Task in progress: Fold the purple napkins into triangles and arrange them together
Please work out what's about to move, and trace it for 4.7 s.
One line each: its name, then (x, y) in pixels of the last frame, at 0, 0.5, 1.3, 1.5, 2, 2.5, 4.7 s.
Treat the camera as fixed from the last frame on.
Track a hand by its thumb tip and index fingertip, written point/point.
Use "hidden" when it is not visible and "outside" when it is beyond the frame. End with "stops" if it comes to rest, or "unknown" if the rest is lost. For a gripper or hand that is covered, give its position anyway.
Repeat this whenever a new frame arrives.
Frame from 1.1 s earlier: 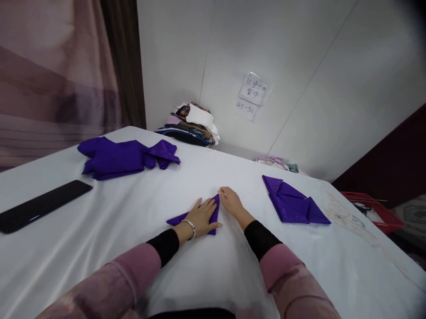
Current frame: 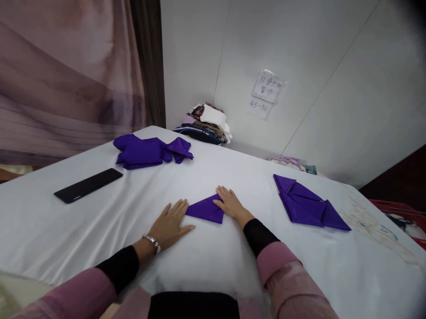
purple triangle-folded napkin: (208, 210) (210, 207) (208, 191) stops
left hand: (194, 226)/(190, 204) (198, 211)/(209, 206) (197, 192)/(200, 193) (195, 197)/(199, 194) (222, 210)/(223, 196) (215, 209)/(223, 198) unknown

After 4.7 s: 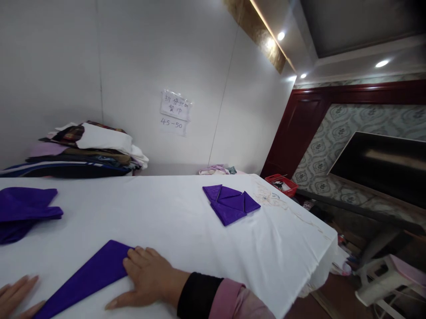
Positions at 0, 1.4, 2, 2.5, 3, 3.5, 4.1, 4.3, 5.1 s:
purple triangle-folded napkin: (100, 272) (102, 270) (119, 262) (126, 259) (108, 264) (124, 262) (116, 270) (116, 267) (99, 278)
right hand: (103, 315)/(122, 261) (103, 315)/(123, 260) (121, 305)/(131, 259) (147, 293)/(152, 256) (93, 307)/(111, 252) (140, 290)/(144, 253) (107, 302)/(117, 259) (117, 297)/(124, 259) (115, 299)/(125, 260)

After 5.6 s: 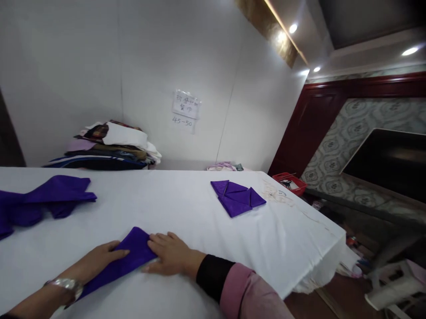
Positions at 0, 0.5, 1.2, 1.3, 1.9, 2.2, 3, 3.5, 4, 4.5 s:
purple triangle-folded napkin: (128, 254) (161, 261) (234, 199) (241, 187) (240, 178) (241, 180) (239, 178) (243, 183) stops
left hand: (129, 247)/(131, 250) (158, 252)/(168, 242) (216, 211)/(212, 214) (212, 215)/(210, 219) (211, 227)/(212, 226) stops

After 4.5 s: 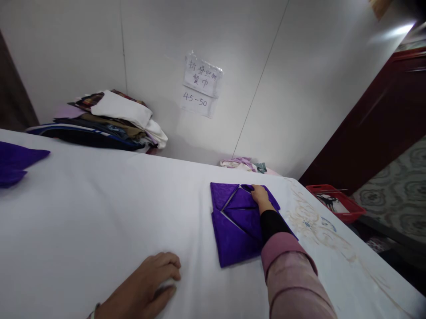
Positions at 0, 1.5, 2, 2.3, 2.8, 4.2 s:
purple patterned napkin: (19, 160) (19, 160) (19, 160) (19, 160) (19, 160) (66, 274)
left hand: (171, 286)/(179, 281) (178, 282)/(179, 281) (166, 298)/(177, 291) (103, 302)/(120, 290) outside unknown
right hand: (253, 191)/(250, 186) (289, 201)/(284, 210) (251, 236)/(246, 227) outside unknown

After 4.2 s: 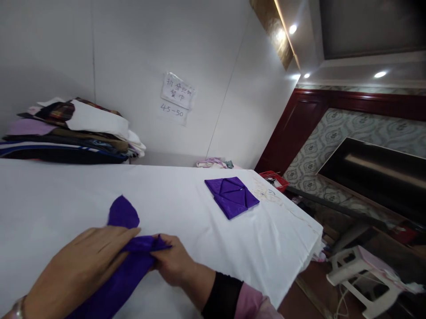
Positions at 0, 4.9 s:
purple patterned napkin: (123, 261) outside
right hand: (146, 249)/(142, 244) outside

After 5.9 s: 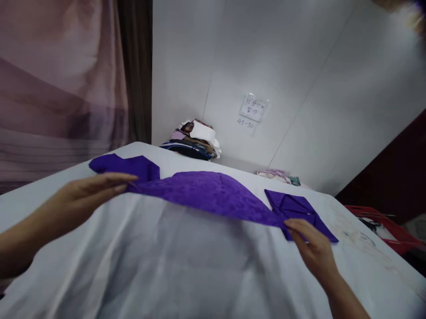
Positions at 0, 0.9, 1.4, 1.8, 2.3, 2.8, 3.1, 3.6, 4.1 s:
purple patterned napkin: (206, 195) (205, 229) (207, 210) (196, 216) (180, 212) (151, 206) (148, 212) (142, 215) (171, 222)
left hand: (126, 187)/(132, 179) (123, 248)/(135, 245) (137, 196)/(141, 190) (216, 210)/(214, 186) (205, 168)/(205, 172) (181, 139)/(179, 146) (193, 145)/(193, 153) (136, 98)/(134, 107) (157, 126)/(156, 132)
right hand: (292, 231)/(284, 225) (277, 270)/(270, 268) (274, 226)/(273, 218) (237, 191)/(237, 182) (224, 203)/(220, 193) (202, 206)/(207, 180) (190, 196)/(187, 166) (220, 223)/(216, 219) (237, 218)/(235, 216)

